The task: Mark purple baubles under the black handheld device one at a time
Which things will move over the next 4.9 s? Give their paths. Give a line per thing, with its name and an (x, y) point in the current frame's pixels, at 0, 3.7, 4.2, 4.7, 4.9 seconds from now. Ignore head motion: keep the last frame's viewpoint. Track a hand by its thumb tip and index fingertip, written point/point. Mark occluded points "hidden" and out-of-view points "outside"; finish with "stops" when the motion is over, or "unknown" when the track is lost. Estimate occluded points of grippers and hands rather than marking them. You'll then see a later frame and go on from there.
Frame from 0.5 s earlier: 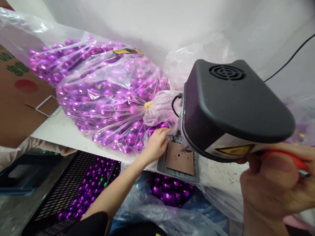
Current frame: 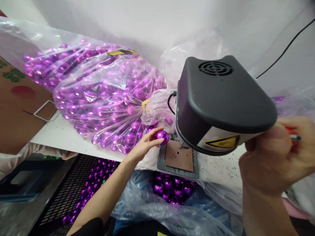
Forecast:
red lever handle: (290, 136) hidden (289, 127) (280, 103) (280, 106)
shiny purple bauble: (151, 130) (151, 130) (158, 134) (167, 146) (173, 148)

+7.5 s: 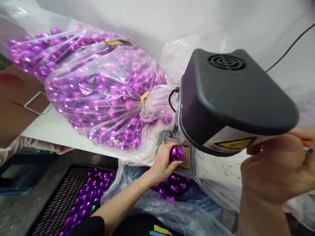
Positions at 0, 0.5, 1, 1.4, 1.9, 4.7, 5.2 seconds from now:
red lever handle: (298, 144) (300, 138) (301, 132) (303, 129) (294, 109) (297, 143) (300, 133)
shiny purple bauble: (153, 121) (152, 124) (163, 133) (168, 152) (171, 148) (172, 173) hidden
left hand: (181, 161)/(179, 146) (165, 140)/(166, 129) (164, 135)/(163, 123) (172, 154)/(169, 142) (176, 152)/(173, 140) (177, 181)/(179, 160) (170, 121)/(171, 119)
right hand: (275, 132)/(255, 127) (274, 126)/(255, 127) (277, 118)/(256, 123) (281, 114)/(255, 121) (285, 90)/(254, 112) (260, 130)/(254, 132) (272, 114)/(255, 123)

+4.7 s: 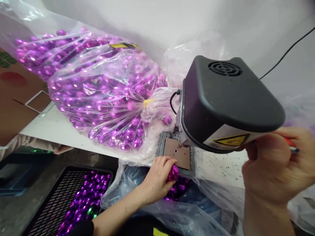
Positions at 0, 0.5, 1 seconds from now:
red lever handle: (286, 142) (289, 134) (290, 125)
shiny purple bauble: (168, 120) (167, 121) (162, 132)
left hand: (177, 181)/(179, 161) (171, 123)/(172, 121) (164, 130)/(164, 127)
right hand: (255, 131)/(249, 133) (264, 117)/(250, 125) (264, 110)/(249, 122)

